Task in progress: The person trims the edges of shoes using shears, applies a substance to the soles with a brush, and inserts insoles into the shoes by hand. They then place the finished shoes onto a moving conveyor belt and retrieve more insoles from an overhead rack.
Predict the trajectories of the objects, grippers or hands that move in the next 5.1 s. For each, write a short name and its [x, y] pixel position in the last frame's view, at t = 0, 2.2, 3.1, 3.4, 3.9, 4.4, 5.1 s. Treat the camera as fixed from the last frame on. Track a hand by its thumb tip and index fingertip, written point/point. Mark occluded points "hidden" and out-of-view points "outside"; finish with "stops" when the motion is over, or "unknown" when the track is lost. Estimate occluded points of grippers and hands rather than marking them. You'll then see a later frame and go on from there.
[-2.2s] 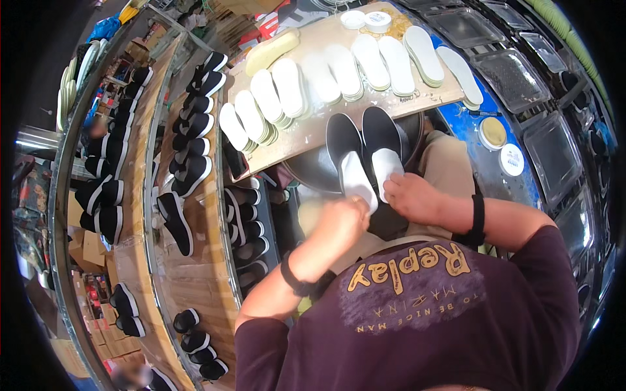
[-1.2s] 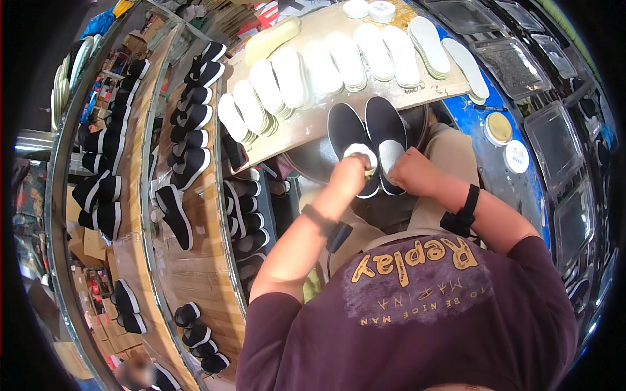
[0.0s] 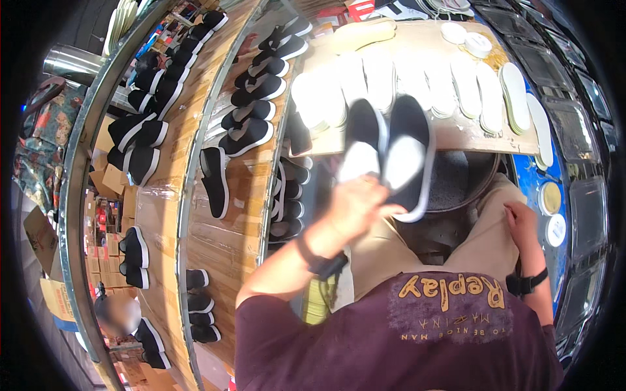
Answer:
pair of black slip-on shoes: [386, 154] [244, 126] stops
black shoe with white sole edge: [214, 181] [409, 220] [407, 220] [411, 223] [408, 225] [409, 223] [240, 187]
round yellow sponge: [551, 197] [553, 196] [544, 180] [429, 224] [422, 229] [421, 218] [474, 220]
left hand: [400, 214]/[379, 196] [400, 205]/[393, 211] [402, 211]/[395, 217] [408, 208]/[403, 215] [406, 212]/[402, 217] [407, 212]/[405, 217] [238, 178]/[230, 180]
right hand: [510, 210]/[509, 206] [540, 198]/[541, 195] [541, 192]/[542, 194] [440, 238]/[437, 232] [425, 237]/[423, 237] [425, 229]/[421, 229] [483, 226]/[485, 223]

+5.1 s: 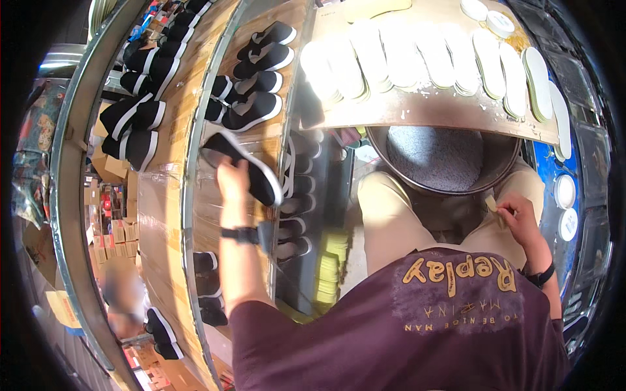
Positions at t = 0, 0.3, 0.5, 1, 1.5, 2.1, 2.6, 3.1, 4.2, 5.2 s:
black shoe with white sole edge: [243, 168] [205, 152] [204, 146] stops
round yellow sponge: [492, 204] [498, 199] [539, 195] [585, 197] [562, 183] stops
pair of black slip-on shoes: hidden hidden hidden [577, 327] [577, 327] [580, 323] [573, 199] [459, 163] [407, 178] [411, 181]
black-handled shears: hidden hidden hidden [546, 294] [546, 294] [546, 294] [546, 294] [546, 294] [505, 228] [483, 229]
left hand: [240, 159]/[231, 161] [215, 133]/[211, 130] [325, 128]/[323, 120] [416, 199]/[425, 185] [409, 197]/[419, 183] [407, 197]/[415, 180] [423, 196]/[428, 184] [417, 172]/[413, 168] [380, 180]/[377, 169] [413, 180]/[422, 166]
right hand: [501, 211]/[502, 209] [509, 210]/[510, 207] [537, 203]/[537, 200] [581, 205]/[582, 203] [554, 193]/[553, 189] [570, 316]/[567, 326] [551, 238]/[562, 239] [478, 214]/[477, 200] [483, 226]/[498, 207] [466, 238]/[483, 222]

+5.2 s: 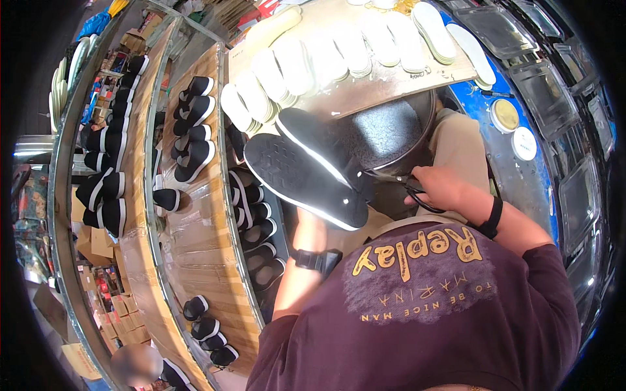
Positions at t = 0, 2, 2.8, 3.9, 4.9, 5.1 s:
pair of black slip-on shoes: [194, 153] [194, 153] [194, 153] [194, 153] [188, 144] [184, 131]
pair of black slip-on shoes: [308, 168] [187, 284] stops
black-handled shears: [403, 183] [424, 164] [452, 142] [451, 138] [446, 133] [444, 132]
left hand: [320, 168]/[327, 153] [194, 251]/[190, 251] [352, 116]/[342, 102] [405, 116]/[407, 110] [213, 151]/[205, 156] [202, 138]/[197, 144]
right hand: [406, 202]/[420, 180] [431, 175]/[448, 162] [459, 153]/[466, 148] [456, 152]/[462, 146] [465, 147]/[467, 140] [464, 147]/[464, 137]

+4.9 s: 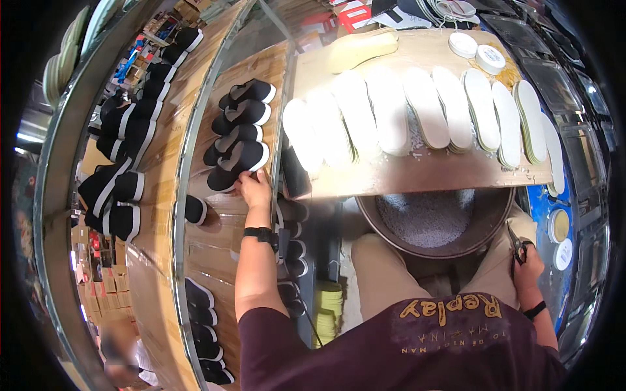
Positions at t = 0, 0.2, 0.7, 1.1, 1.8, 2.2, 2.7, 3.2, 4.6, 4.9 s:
pair of black slip-on shoes: [236, 156] [233, 138] [221, 108] [213, 109] stops
black-handled shears: [517, 245] [516, 244] [521, 246] [516, 244] [520, 251] [536, 270] [527, 289] [538, 321] stops
left hand: [262, 170]/[250, 173] [251, 149]/[243, 154] [231, 122]/[225, 123] [244, 134]/[229, 134] [287, 192]/[266, 181] [467, 184]/[467, 182] [499, 173]/[498, 162] [421, 239]/[416, 237] [409, 247]/[406, 227] [418, 246]/[412, 222]
right hand: [521, 254]/[526, 248] [520, 252]/[525, 244] [526, 257]/[531, 243] [520, 259]/[525, 248] [516, 260]/[523, 257] [530, 279]/[536, 274] [521, 299]/[527, 292] [533, 330]/[539, 322] [477, 352]/[481, 351] [484, 350]/[485, 348]

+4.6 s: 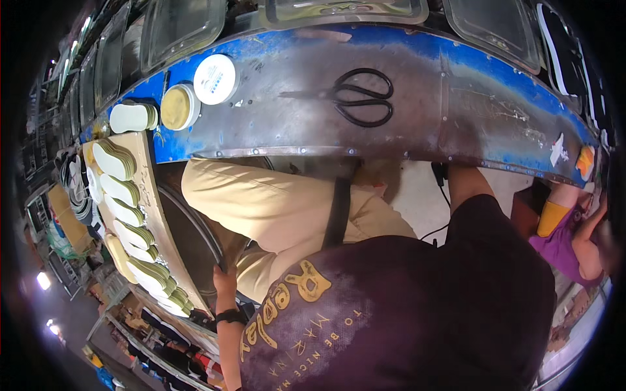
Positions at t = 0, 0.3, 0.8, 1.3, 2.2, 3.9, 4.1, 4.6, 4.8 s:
stack of green and white insoles: hidden hidden hidden hidden [200, 265] [204, 300] [202, 299] [193, 290] [202, 276]
left hand: [234, 265]/[222, 261] [230, 262]/[217, 256] [232, 266]/[217, 261] [239, 263]/[215, 260] [220, 300]/[184, 287] [237, 311]/[200, 307] [237, 311]/[198, 303] [202, 301]/[183, 306] [213, 285]/[205, 286]
right hand: [435, 137]/[438, 127] [435, 125]/[436, 118] [437, 148]/[435, 144] [431, 156]/[429, 154] [236, 249]/[175, 238] [93, 152]/[92, 145] [115, 202]/[112, 197] [214, 278]/[187, 261] [221, 274]/[196, 249]

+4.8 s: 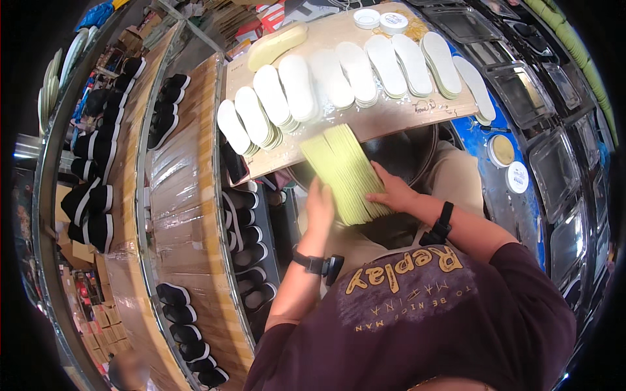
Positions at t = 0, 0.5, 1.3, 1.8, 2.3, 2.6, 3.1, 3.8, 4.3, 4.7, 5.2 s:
stack of green and white insoles: [344, 174] [343, 171] [328, 92] [385, 43] [389, 54] stops
half stack of green and white insoles: hidden [359, 161] [423, 86] [413, 46] [412, 51] stops
bundle of green insoles: hidden hidden hidden hidden hidden hidden hidden hidden hidden [569, 144] [349, 181]
left hand: [331, 188]/[315, 174] [356, 196]/[323, 177] [338, 129]/[328, 113] [391, 62]/[388, 62] [397, 80]/[372, 65] [387, 99]/[372, 84] [361, 193]/[351, 201] [354, 186]/[343, 193] [354, 185]/[346, 192] [397, 192]/[397, 198] [321, 195]/[321, 174]
right hand: [369, 201]/[376, 163] [370, 200]/[378, 155] [433, 120]/[436, 109] [427, 62]/[423, 62] [415, 74]/[431, 64] [427, 85]/[436, 69] unknown

